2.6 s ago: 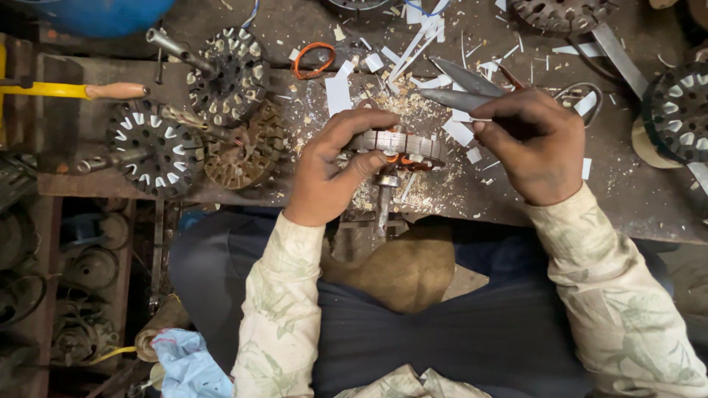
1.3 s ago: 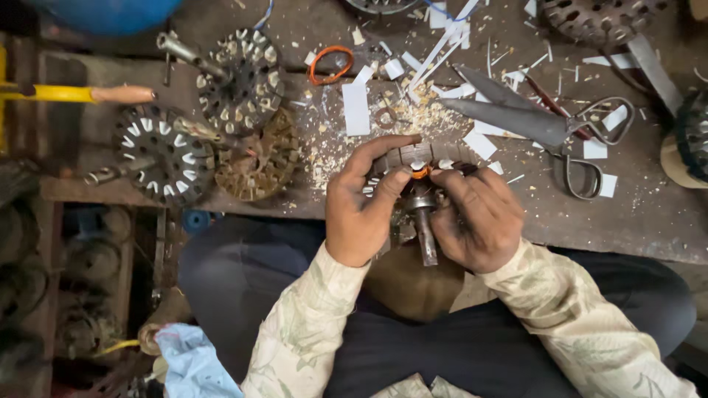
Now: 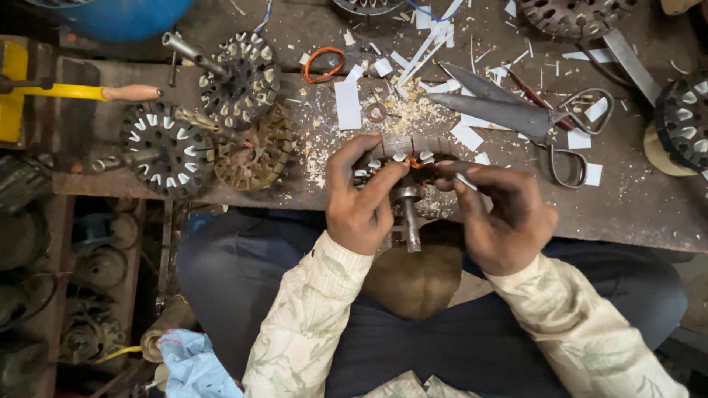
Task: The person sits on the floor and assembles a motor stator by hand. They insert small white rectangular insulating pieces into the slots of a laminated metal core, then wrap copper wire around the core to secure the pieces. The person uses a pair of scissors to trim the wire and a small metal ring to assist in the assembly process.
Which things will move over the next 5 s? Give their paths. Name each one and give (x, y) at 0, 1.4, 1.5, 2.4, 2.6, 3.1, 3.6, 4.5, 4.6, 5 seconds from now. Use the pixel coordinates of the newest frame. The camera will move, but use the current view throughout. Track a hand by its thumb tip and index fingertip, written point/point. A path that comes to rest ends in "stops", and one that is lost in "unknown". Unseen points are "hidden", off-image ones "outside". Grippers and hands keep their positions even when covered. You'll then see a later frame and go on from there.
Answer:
small folded white insulating piece: (466, 181) (421, 183) (422, 182) (423, 183) (424, 182) (425, 184) (425, 185) hidden hidden hidden
left hand: (379, 185)/(400, 164) (400, 186)/(410, 177) (401, 188)/(410, 178) (400, 192)/(410, 179) (401, 191)/(411, 180) (404, 190)/(414, 178) (403, 188)/(415, 178) (410, 201)/(418, 182) (412, 200)/(417, 181) (410, 202)/(414, 186)
right hand: (463, 191)/(475, 177) (428, 199)/(428, 183) (425, 198)/(428, 182) (423, 204)/(429, 186) (434, 199)/(433, 181) (428, 202)/(433, 185) (429, 202)/(434, 186) (431, 195)/(432, 175) (436, 197)/(435, 174) (442, 198)/(433, 178)

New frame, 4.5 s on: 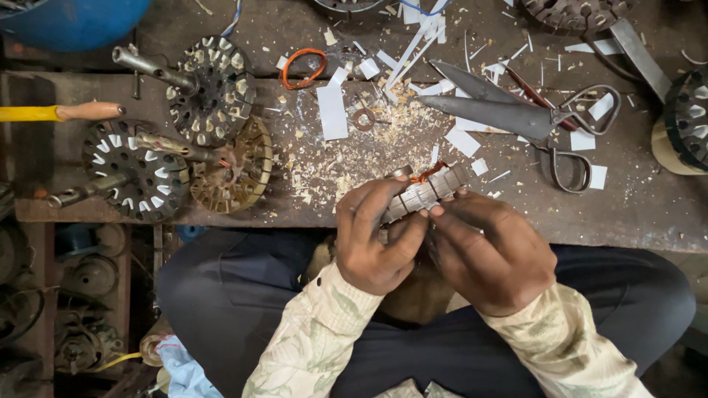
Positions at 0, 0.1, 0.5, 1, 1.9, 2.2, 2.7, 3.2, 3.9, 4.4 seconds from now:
stator with orange copper windings and shaft: (420, 193) (419, 194) (422, 196) (415, 195) (421, 198) (419, 198) (422, 206) (432, 205) (433, 203) (425, 206)
small folded white insulating piece: hidden hidden hidden (417, 206) (426, 214) (425, 212) (426, 221) hidden hidden (435, 214)
left hand: (413, 227)/(423, 212) (415, 226)/(422, 212) (413, 228)/(418, 216) (418, 214)/(391, 179) (428, 222)/(409, 174) (426, 219)/(409, 174) (417, 224)/(415, 178) (419, 229)/(444, 179) (431, 225)/(438, 176) (430, 226)/(428, 188)
right hand: (438, 224)/(439, 205) (443, 226)/(443, 204) (450, 228)/(441, 209) (453, 212)/(461, 198) (434, 222)/(448, 175) (432, 221)/(446, 175) (441, 237)/(457, 231) (444, 227)/(451, 210) (467, 203)/(496, 170) (447, 219)/(464, 169)

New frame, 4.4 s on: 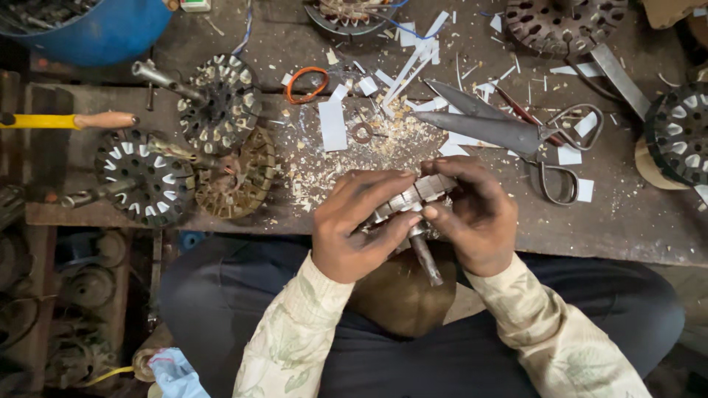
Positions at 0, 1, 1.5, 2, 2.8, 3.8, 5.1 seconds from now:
stator with orange copper windings and shaft: (407, 199) (403, 203) (403, 203) (403, 202) (394, 198) (389, 203) (398, 179)
left hand: (412, 217)/(407, 180) (410, 229)/(402, 183) (412, 222)/(405, 181) (414, 222)/(407, 182) (408, 218)/(393, 163) (368, 202)/(371, 175) (389, 162)/(404, 133)
right hand: (428, 213)/(443, 167) (422, 218)/(440, 176) (419, 216)/(441, 178) (417, 212)/(441, 177) (417, 215)/(412, 200) (370, 266)/(409, 218) (427, 196)/(424, 184)

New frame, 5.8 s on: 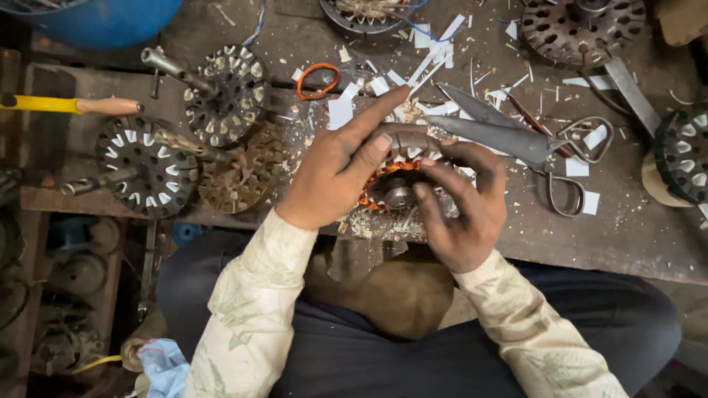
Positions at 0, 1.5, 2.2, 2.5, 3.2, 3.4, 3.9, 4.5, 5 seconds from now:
left hand: (387, 142)/(396, 93) (351, 149)/(363, 121) (389, 170)/(387, 124) (387, 177)/(387, 126) (378, 177)/(357, 116) (372, 165)/(368, 151) (358, 169)/(363, 151) (365, 183)/(352, 140) (389, 236)/(379, 216)
right hand: (417, 182)/(427, 160) (454, 157)/(464, 131) (445, 164)/(457, 145) (409, 170)/(418, 156) (422, 176)/(404, 158) (422, 177)/(398, 153) (422, 193)/(391, 157) (482, 154)/(491, 142) (464, 159)/(472, 145)

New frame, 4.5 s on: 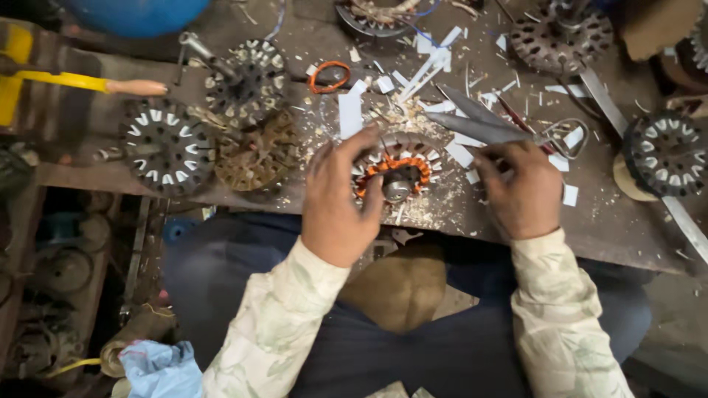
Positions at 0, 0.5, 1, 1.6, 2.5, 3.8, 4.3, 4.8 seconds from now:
large metal scissors: (509, 133) (509, 133) (509, 133) (509, 133) (520, 147) (497, 238) (494, 235) (492, 240)
white insulating paper strip: (459, 154) (459, 154) (432, 155) (400, 156) (365, 122) (492, 182) stops
left hand: (376, 178)/(369, 134) (405, 222)/(401, 199) (418, 232)/(434, 202) (415, 166)/(420, 144) (371, 140)/(363, 121) (516, 202)/(511, 185) (508, 200)/(502, 183) (507, 205)/(501, 188)
right hand: (481, 159)/(490, 148) (463, 163)/(472, 151) (465, 161)/(479, 147) (569, 248)/(650, 185) (546, 191)/(561, 130) (464, 303)/(475, 244) (461, 296)/(478, 237) (460, 282)/(480, 235)

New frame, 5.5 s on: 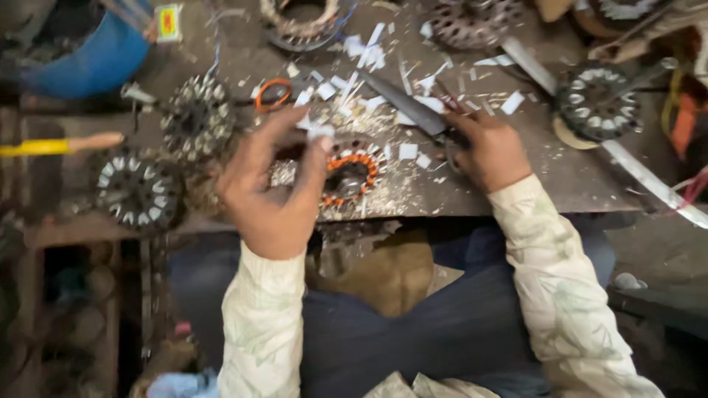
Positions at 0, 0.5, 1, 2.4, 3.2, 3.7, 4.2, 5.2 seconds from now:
stator with orange copper windings and shaft: (341, 175) (341, 175) (341, 175) (341, 175) (341, 175) (341, 175) (341, 175) (355, 156)
white insulating paper strip: (315, 129) (425, 193) hidden (406, 203) (406, 212) (399, 214) (399, 206) (351, 157)
left hand: (316, 145)/(298, 116) (396, 214)/(411, 190) (396, 209)/(399, 191) (401, 208)/(393, 193) (398, 215)/(403, 206) (390, 208)/(386, 208) (374, 203)/(363, 191) (342, 182)/(339, 160)
right hand: (447, 152)/(452, 112) (426, 202)/(434, 174) (415, 219)/(423, 205) (416, 209)/(420, 192) (412, 222)/(407, 207) (405, 219)/(410, 206) (407, 206)/(408, 190) (370, 186)/(352, 155)

